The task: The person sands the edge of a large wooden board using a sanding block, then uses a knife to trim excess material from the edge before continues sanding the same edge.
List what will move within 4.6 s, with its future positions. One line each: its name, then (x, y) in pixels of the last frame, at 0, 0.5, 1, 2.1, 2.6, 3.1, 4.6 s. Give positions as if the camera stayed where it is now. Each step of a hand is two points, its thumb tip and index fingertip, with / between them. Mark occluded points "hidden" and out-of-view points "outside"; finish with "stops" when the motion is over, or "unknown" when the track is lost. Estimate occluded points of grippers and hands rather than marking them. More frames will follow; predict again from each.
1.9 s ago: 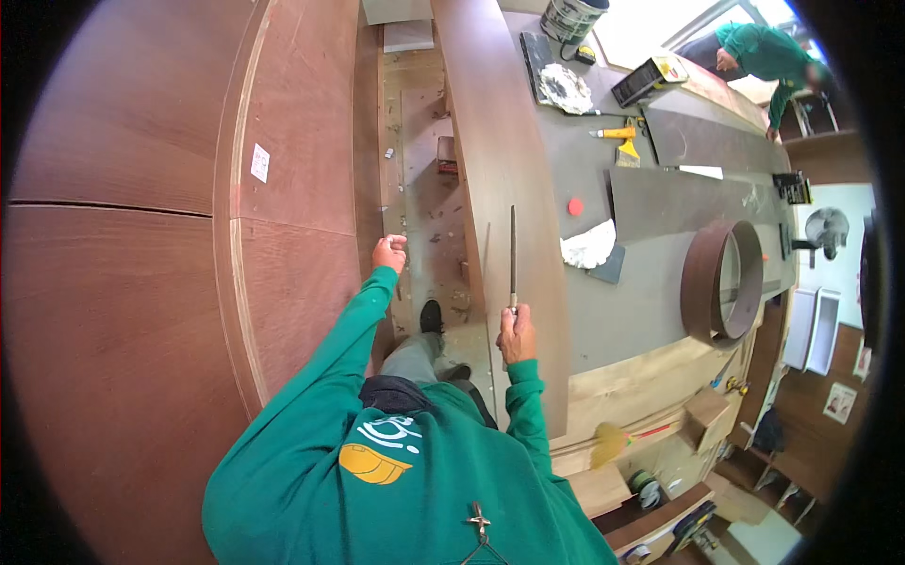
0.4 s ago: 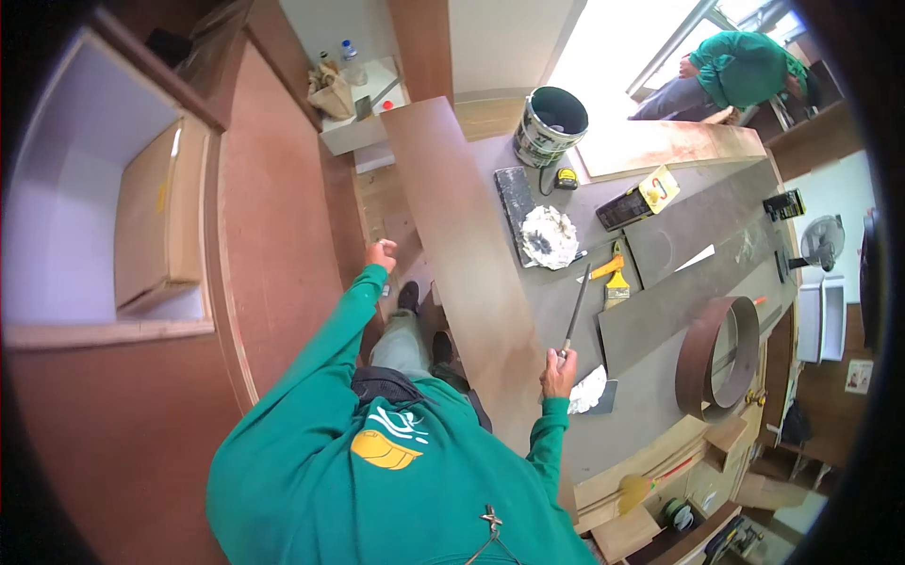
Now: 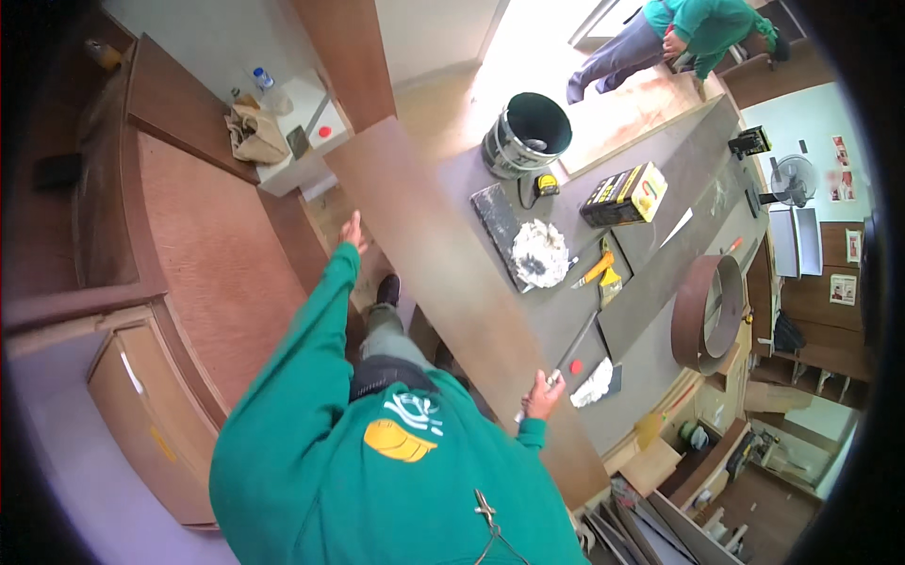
metal file with pale handle: (568, 355) (535, 328) (515, 351) (334, 291) (348, 243) (308, 201) (313, 164)
left hand: (356, 213)/(355, 222) (363, 212)/(359, 216) (359, 146)/(354, 146) (370, 153)/(363, 153) (379, 141)/(368, 141) (394, 159)/(399, 167) (400, 230)/(409, 247)
right hand: (542, 373)/(553, 373) (513, 335)/(530, 333) (496, 346)/(506, 350) (340, 291)/(344, 285) (359, 249)/(359, 248) (306, 196)/(308, 204) (311, 159)/(309, 150)

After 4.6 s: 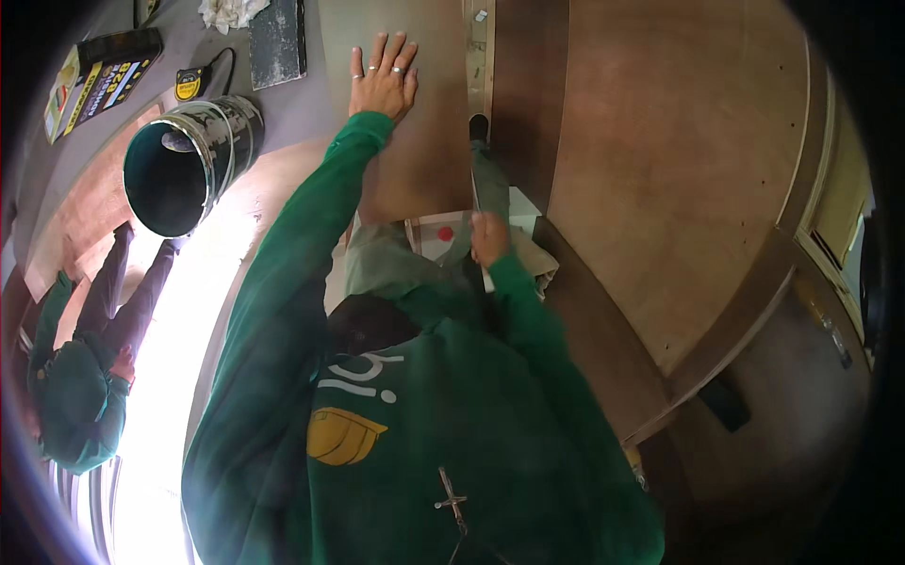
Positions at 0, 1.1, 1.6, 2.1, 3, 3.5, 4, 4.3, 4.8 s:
metal file with pale handle: (475, 205) (477, 215) (472, 199) (488, 180) (480, 186) (442, 122) (274, 43) (277, 63) (274, 75)
left hand: (413, 67)/(415, 40) (412, 67)/(414, 42) (411, 71)/(415, 45) (398, 73)/(401, 48) (409, 75)/(411, 47) (398, 69)/(403, 48) (305, 114)/(305, 107) (299, 125)/(295, 125) (295, 142)/(279, 144)
right hand: (476, 213)/(471, 224) (474, 226)/(474, 236) (469, 214)/(466, 225) (473, 202)/(478, 203) (465, 203)/(466, 197) (439, 155)/(442, 141) (292, 95)/(305, 63) (332, 83)/(332, 50) (432, 69)/(446, 48)

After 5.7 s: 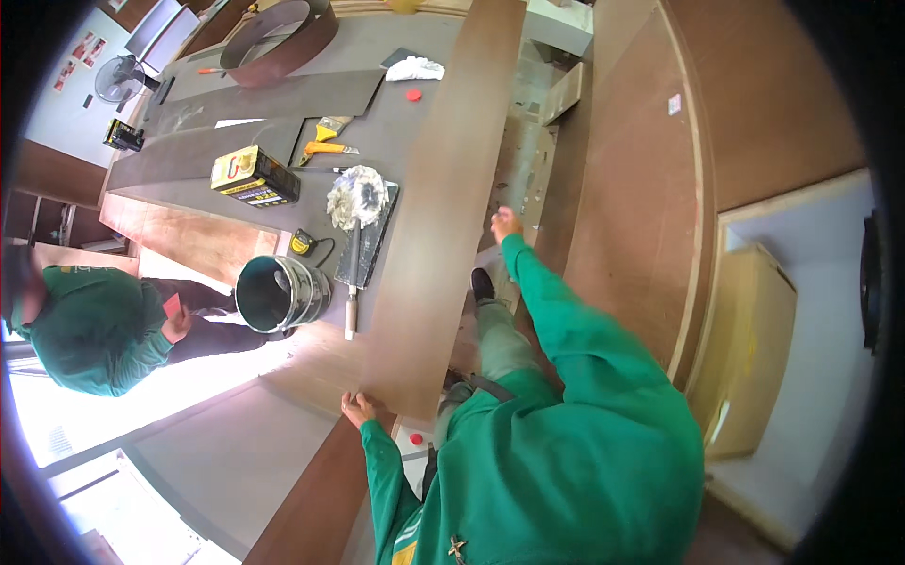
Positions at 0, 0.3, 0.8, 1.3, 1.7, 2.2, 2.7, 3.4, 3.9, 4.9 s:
dark square sanding block: (399, 58) (399, 58) (399, 58) (399, 58) (399, 58) (396, 55) (464, 93) (429, 306) (478, 297) (456, 346)
left hand: (359, 392)/(345, 390) (373, 440)/(360, 442) (380, 403)/(368, 402) (398, 430)/(388, 432) (437, 470)/(432, 472) (418, 446)/(415, 448) (416, 292)/(409, 292) (404, 312)/(403, 301) (449, 286)/(443, 266) (422, 287)/(421, 268)
right hand: (491, 215)/(498, 208) (490, 153)/(497, 147) (490, 149)/(493, 150) (423, 72)/(426, 59) (402, 68)/(414, 61) (400, 64)/(405, 62) (484, 109)/(484, 104) (473, 266)/(460, 266) (496, 284)/(471, 274) (451, 343)/(463, 324)

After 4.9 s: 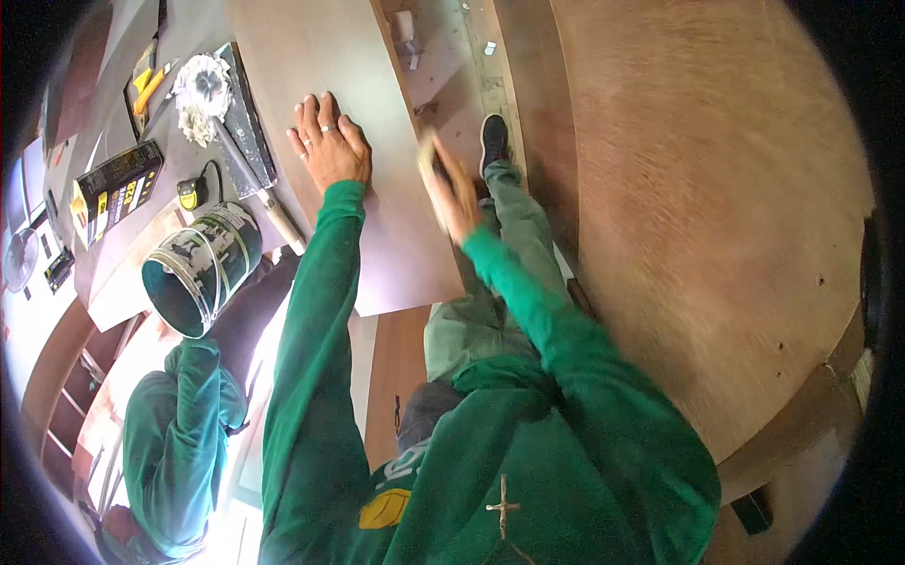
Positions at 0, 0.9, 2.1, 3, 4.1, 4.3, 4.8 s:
dark square sanding block: (437, 177) (456, 248) (452, 249) (452, 246) (406, 61) (401, 54) (390, 38)
left hand: (344, 119)/(327, 95) (340, 117)/(325, 92) (338, 121)/(323, 97) (337, 123)/(324, 98) (349, 128)/(331, 97) (346, 132)/(331, 101) (347, 142)/(333, 109)
right hand: (429, 174)/(437, 134) (451, 247)/(459, 214) (442, 258)/(458, 220) (443, 237)/(453, 202) (400, 46)/(410, 27) (393, 34)/(401, 23) (386, 21)/(391, 5)

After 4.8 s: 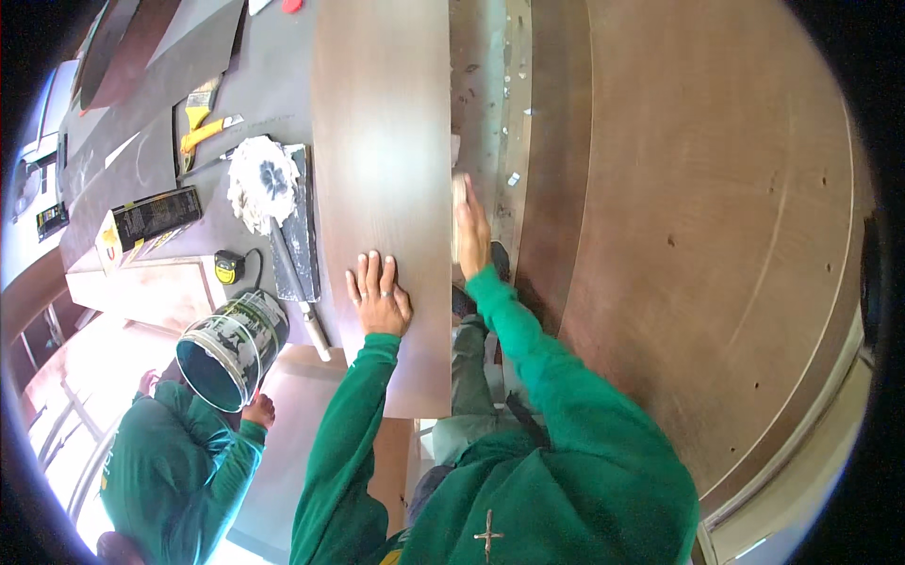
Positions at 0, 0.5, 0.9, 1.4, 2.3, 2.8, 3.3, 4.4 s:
dark square sanding block: (460, 216) (462, 142) (463, 131) (504, 263) (464, 35) outside outside (458, 11)
left hand: (394, 286)/(390, 256) (394, 288)/(392, 259) (396, 289)/(392, 258) (400, 279)/(397, 249) (400, 136)/(402, 110) outside outside outside
right hand: (463, 204)/(467, 172) (466, 129)/(472, 106) (467, 118)/(470, 100) (516, 245)/(508, 231) (463, 17)/(473, 13) outside outside (451, 3)/outside

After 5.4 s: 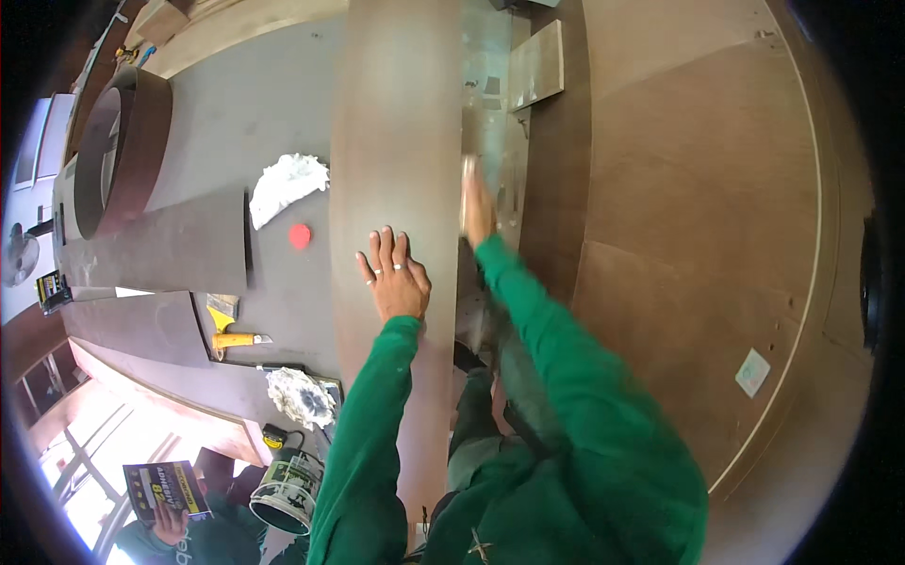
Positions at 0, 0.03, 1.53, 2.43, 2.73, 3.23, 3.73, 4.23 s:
dark square sanding block: (468, 194) (472, 166) (461, 79) (463, 24) outside outside outside (465, 6)
left hand: (410, 263)/(403, 236) (412, 263)/(405, 236) (410, 51)/(408, 32) (413, 62)/(410, 36) unknown
right hand: (468, 185)/(476, 171) (471, 151)/(480, 141) (456, 75)/(470, 63) (461, 11)/(473, 12) outside outside outside outside

